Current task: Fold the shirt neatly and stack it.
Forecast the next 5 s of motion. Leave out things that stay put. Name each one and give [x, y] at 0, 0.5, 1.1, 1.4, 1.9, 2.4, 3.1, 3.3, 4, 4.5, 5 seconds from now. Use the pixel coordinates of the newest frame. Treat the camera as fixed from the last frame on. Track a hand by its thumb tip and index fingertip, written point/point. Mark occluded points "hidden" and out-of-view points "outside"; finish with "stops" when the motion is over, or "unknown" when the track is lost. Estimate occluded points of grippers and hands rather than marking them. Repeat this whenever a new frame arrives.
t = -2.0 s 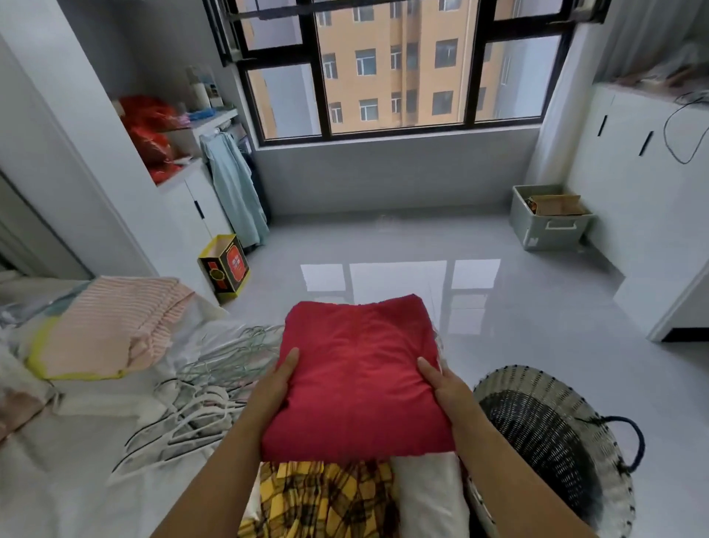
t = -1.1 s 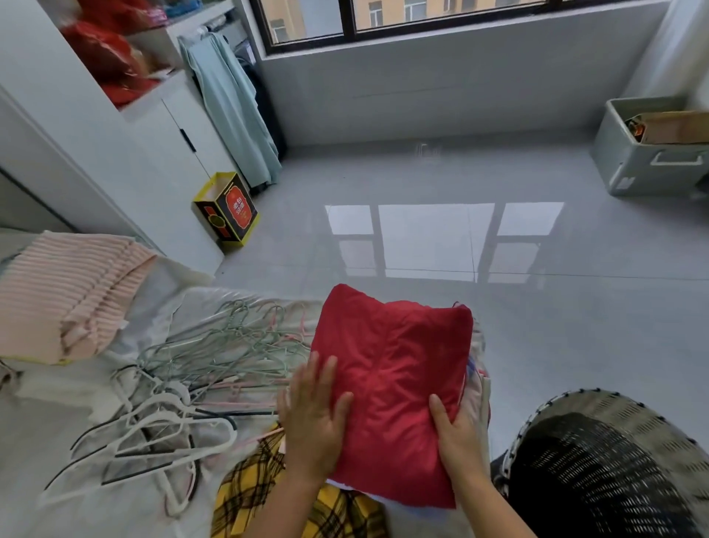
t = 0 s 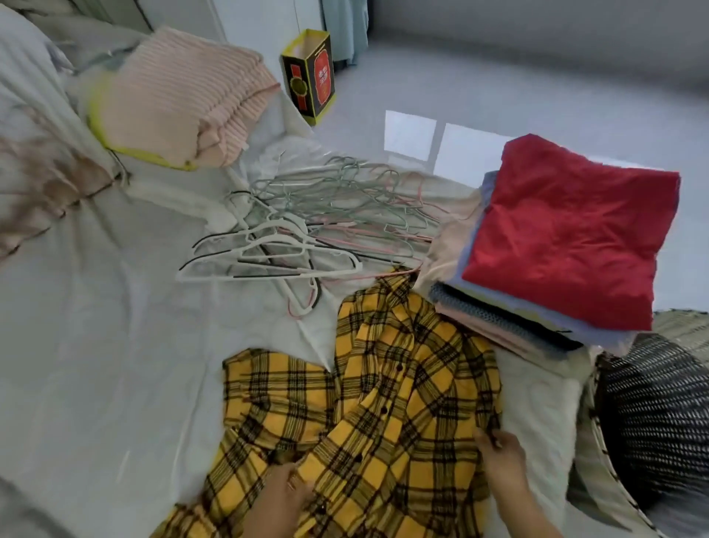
yellow plaid shirt: [371, 433] [387, 449] [381, 458] [382, 456] [332, 479] outside hidden hidden hidden hidden hidden
left hand: [312, 469]/[303, 461] [348, 464]/[347, 433] [362, 363]/[346, 352] [350, 363]/[348, 359] [220, 385]/[238, 372] unknown
right hand: [476, 431]/[488, 438] [476, 449]/[475, 446] [460, 421]/[478, 425] [469, 435]/[469, 419] [469, 477]/[462, 434] unknown

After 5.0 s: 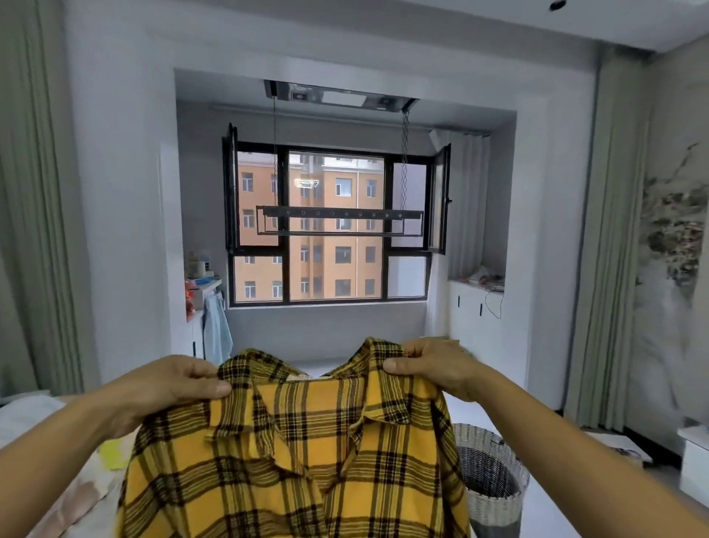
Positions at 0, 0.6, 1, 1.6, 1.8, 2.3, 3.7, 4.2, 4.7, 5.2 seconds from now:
yellow plaid shirt: [305, 499] [336, 478] [365, 474] [328, 526] [310, 499] [293, 497] outside outside outside outside
left hand: [237, 404]/[224, 407] [254, 404]/[253, 392] [275, 422]/[270, 413] [269, 456]/[257, 467] [265, 445]/[258, 455] [260, 450]/[258, 452] outside [302, 529]/[295, 530] [297, 525]/[299, 523] [299, 527]/[299, 525]
right hand: [381, 364]/[382, 368] [397, 348]/[393, 353] [410, 368]/[411, 372] [357, 425]/[365, 441] [339, 424]/[358, 442] [330, 439]/[332, 441] [319, 536]/[316, 535] [307, 529]/[307, 533] [303, 523]/[302, 526] [302, 521]/[299, 524]

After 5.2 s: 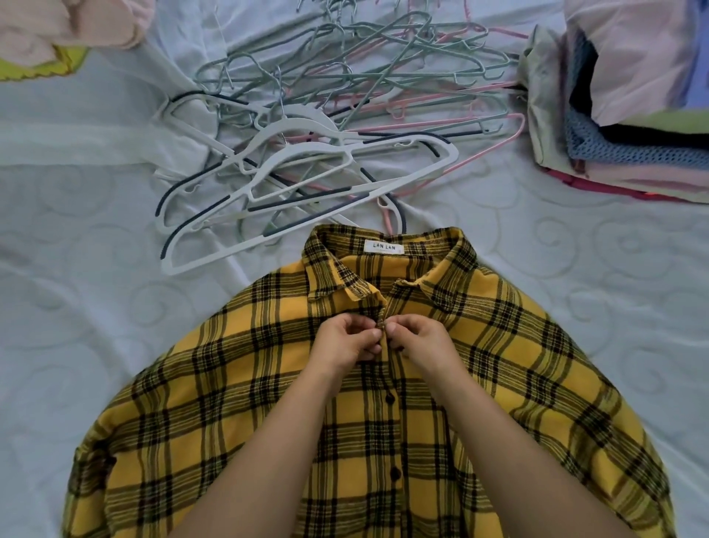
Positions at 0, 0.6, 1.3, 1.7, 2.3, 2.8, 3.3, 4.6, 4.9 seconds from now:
yellow plaid shirt: [388, 433] [389, 432] [388, 431] [389, 434] [387, 434] [388, 432] [389, 431] [381, 486] [358, 500]
left hand: [379, 330]/[380, 324] [378, 324]/[382, 323] [360, 276]/[364, 278] [378, 282]/[378, 279] [373, 284]/[374, 283] [372, 283]/[376, 286] [371, 281]/[366, 278] [215, 345]/[217, 363] [108, 288]/[108, 291]
right hand: [387, 318]/[381, 320] [386, 321]/[392, 320] [394, 263]/[399, 260] [387, 269]/[385, 264] [375, 292]/[376, 276] [381, 282]/[382, 277] [384, 276]/[388, 271] [553, 306]/[563, 314] [572, 258]/[560, 247]

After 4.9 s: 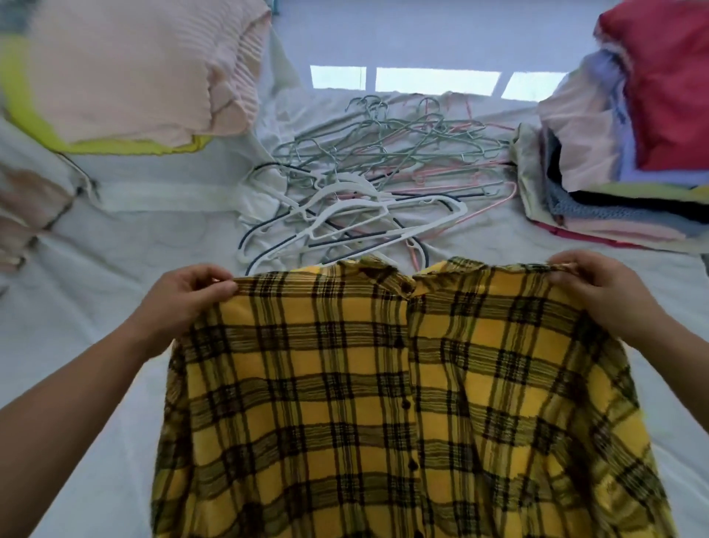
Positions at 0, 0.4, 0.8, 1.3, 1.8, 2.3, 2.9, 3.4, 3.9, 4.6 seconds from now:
yellow plaid shirt: [408, 427] [392, 379] [390, 398] [394, 359] outside hidden hidden [458, 127] hidden [407, 346]
left hand: [237, 284]/[240, 285] [229, 201]/[227, 200] [241, 263]/[236, 277] [98, 165]/[89, 170] unknown
right hand: [548, 274]/[540, 267] [518, 182]/[515, 174] [507, 220]/[507, 217] [649, 94]/[633, 87] unknown

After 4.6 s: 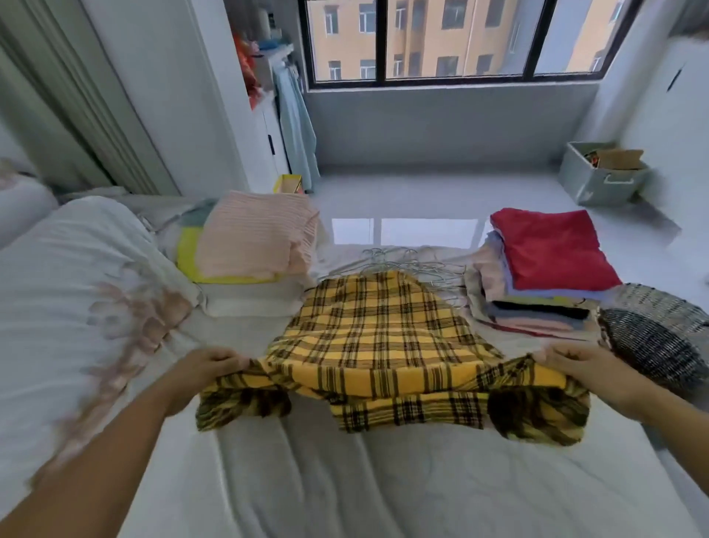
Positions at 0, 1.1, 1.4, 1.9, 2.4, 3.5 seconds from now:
yellow plaid shirt: [385, 349] [387, 458] [390, 456] [380, 439] [360, 414] [393, 405]
left hand: [249, 362]/[252, 371] outside outside/[373, 532] [234, 454]/[230, 460] [222, 420]/[224, 422] [293, 355]/[288, 361]
right hand: [533, 353]/[548, 370] outside outside/[403, 537] [377, 507]/[377, 491] [336, 455]/[342, 441] [414, 420]/[407, 432]

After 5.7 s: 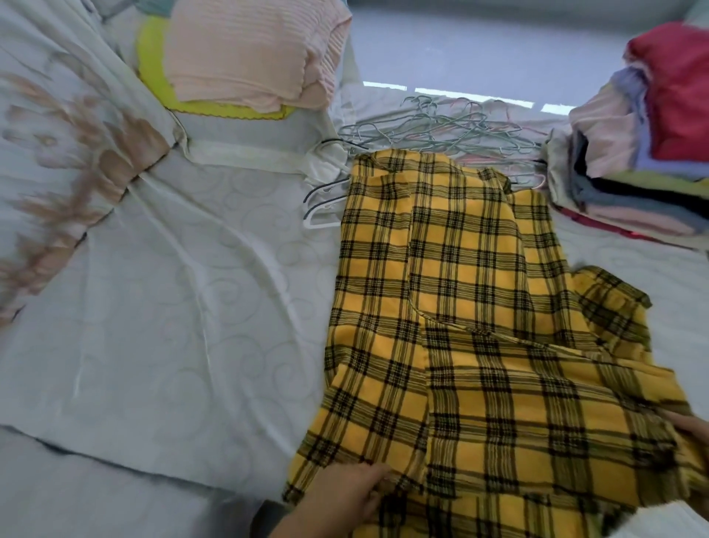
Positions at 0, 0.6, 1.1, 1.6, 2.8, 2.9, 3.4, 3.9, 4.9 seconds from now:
yellow plaid shirt: hidden hidden [439, 337] [437, 313] [476, 320] [476, 315] [478, 319] [411, 315] [406, 299]

